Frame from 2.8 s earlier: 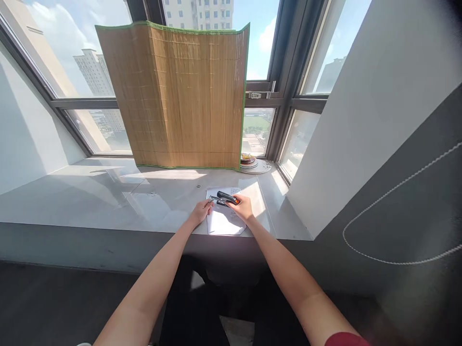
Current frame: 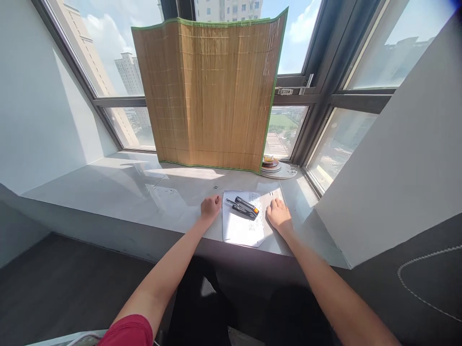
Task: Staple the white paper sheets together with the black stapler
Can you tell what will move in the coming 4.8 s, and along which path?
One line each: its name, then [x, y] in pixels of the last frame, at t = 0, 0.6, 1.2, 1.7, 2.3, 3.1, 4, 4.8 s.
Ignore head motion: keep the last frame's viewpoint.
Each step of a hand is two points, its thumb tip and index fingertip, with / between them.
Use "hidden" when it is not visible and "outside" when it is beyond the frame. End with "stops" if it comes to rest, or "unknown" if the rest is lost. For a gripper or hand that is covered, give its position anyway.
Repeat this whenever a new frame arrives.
small strip of staples: [216, 187] [215, 189] [224, 193] [229, 197] [230, 199] stops
left hand: [219, 197]/[220, 201] [215, 195]/[220, 196] [222, 195]/[225, 197] [229, 200]/[230, 200] [231, 201]/[233, 201] stops
right hand: [269, 206]/[267, 203] [272, 208]/[268, 209] [267, 203]/[267, 204] [245, 209]/[244, 203] stops

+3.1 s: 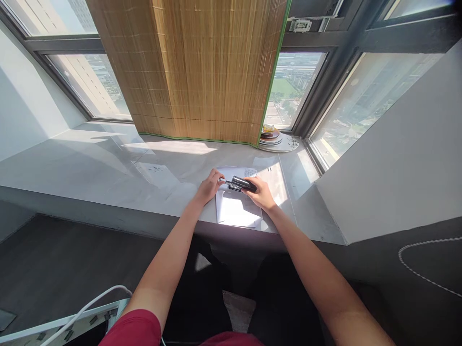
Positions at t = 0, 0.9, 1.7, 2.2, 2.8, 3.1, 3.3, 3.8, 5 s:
black stapler: [242, 185] [242, 185] [241, 186] [244, 185] [239, 192] [236, 196] [236, 191] [255, 201] [194, 187]
white paper sheets: [238, 200] [238, 200] [238, 200] [238, 200] [238, 200] [238, 200] [238, 200] [238, 200] [255, 196]
left hand: [222, 180]/[224, 181] [223, 180]/[225, 181] [226, 182]/[226, 182] [226, 183]/[227, 182] [228, 191]/[227, 181] [227, 197]/[228, 182] [226, 192]/[226, 180] [219, 182]/[221, 182] [158, 187]/[156, 180]
right hand: [240, 189]/[241, 182] [241, 189]/[242, 182] [241, 188]/[241, 182] [243, 188]/[243, 181] [240, 197]/[239, 187] [237, 203]/[233, 192] [236, 198]/[234, 189] [257, 207]/[253, 195] [248, 174]/[249, 166]

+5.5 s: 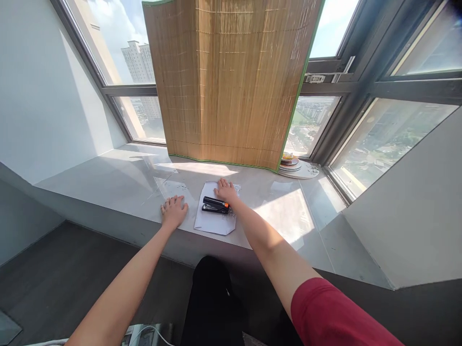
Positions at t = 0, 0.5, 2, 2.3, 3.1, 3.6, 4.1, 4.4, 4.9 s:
black stapler: [215, 206] [215, 206] [262, 214] [263, 215] [261, 216] [245, 210] [247, 214] [261, 214] [271, 218]
white paper sheets: [216, 210] [219, 209] [259, 217] stops
left hand: [185, 203]/[183, 197] [184, 203]/[182, 197] [248, 219]/[250, 214] [250, 220]/[252, 214] [221, 197]/[228, 195] [210, 202]/[226, 197] [213, 201]/[226, 196] [216, 201]/[227, 197] [217, 201]/[229, 196]
right hand: [216, 189]/[219, 181] [219, 190]/[225, 179] [271, 220]/[271, 214] [281, 216]/[277, 214] [274, 213]/[270, 212] [253, 212]/[245, 210] [256, 215]/[247, 211] [268, 211]/[268, 210] [231, 206]/[230, 205]

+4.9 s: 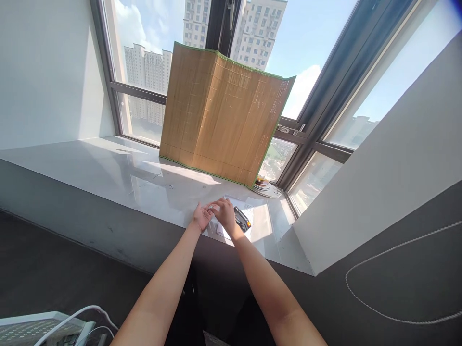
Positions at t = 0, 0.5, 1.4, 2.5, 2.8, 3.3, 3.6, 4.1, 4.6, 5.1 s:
left hand: [201, 202]/[212, 200] [203, 202]/[211, 201] [210, 203]/[214, 206] [208, 195]/[209, 194] [213, 204]/[214, 206] [211, 208]/[216, 208] [210, 208]/[216, 207] [211, 206]/[215, 206] [223, 201]/[224, 202] [228, 211]/[229, 210]
right hand: [213, 207]/[212, 206] [223, 203]/[223, 200] [267, 207]/[265, 207] [265, 217]/[263, 220] [264, 217]/[263, 220] [239, 216]/[240, 211] [238, 221]/[237, 210] [237, 221]/[237, 210] [239, 221]/[238, 211] [241, 221]/[241, 213]

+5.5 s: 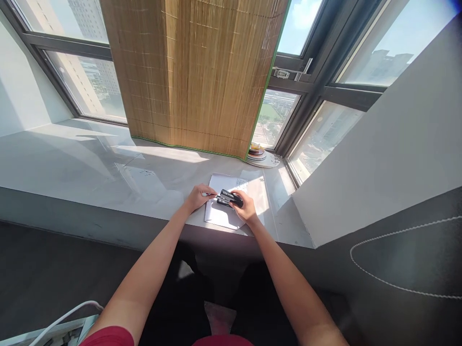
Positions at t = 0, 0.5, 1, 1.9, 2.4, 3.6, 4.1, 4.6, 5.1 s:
black stapler: [230, 199] [231, 198] [232, 198] [233, 198] [232, 199] [227, 204] [224, 206] [264, 210] [256, 216]
left hand: [217, 195]/[217, 196] [217, 194]/[217, 195] [218, 196]/[217, 196] [214, 188]/[214, 191] [218, 199]/[218, 199] [218, 206]/[220, 196] [218, 208]/[218, 200] [219, 204]/[217, 205] [238, 217]/[241, 209]
right hand: [230, 203]/[231, 194] [231, 202]/[233, 192] [232, 202]/[235, 191] [232, 202]/[236, 193] [231, 203]/[235, 195] [229, 207]/[231, 200] [226, 210]/[226, 201] [262, 211]/[265, 205] [255, 219]/[256, 211]

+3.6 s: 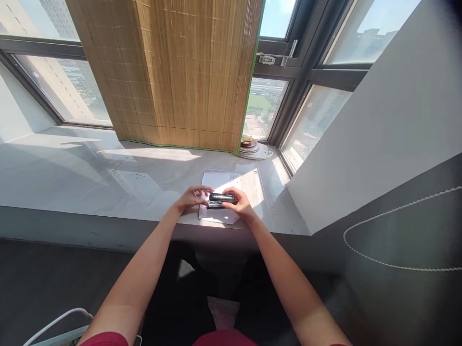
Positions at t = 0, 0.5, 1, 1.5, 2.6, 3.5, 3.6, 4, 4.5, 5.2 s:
black stapler: [221, 200] [219, 202] [259, 202] [251, 209] [246, 204] [245, 205] [245, 203] [252, 200] [218, 186] [248, 197]
white paper sheets: [219, 197] [219, 197] [221, 196] [219, 197] [220, 196] [220, 196] [220, 196] [220, 196] [220, 196] [249, 204]
left hand: [211, 203]/[213, 193] [211, 205]/[211, 197] [213, 200]/[211, 202] [233, 212]/[236, 204] [243, 216]/[232, 195] [243, 216]/[233, 195] [243, 215]/[232, 195] [244, 216]/[234, 194] [182, 192]/[180, 185] [152, 191]/[142, 186]
right hand: [222, 203]/[223, 195] [219, 206]/[219, 197] [256, 204]/[259, 198] [250, 212]/[250, 204] [251, 206]/[240, 197] [249, 209]/[237, 201] [248, 209]/[237, 201] [258, 205]/[255, 193] [220, 193]/[220, 188] [263, 180]/[260, 175]

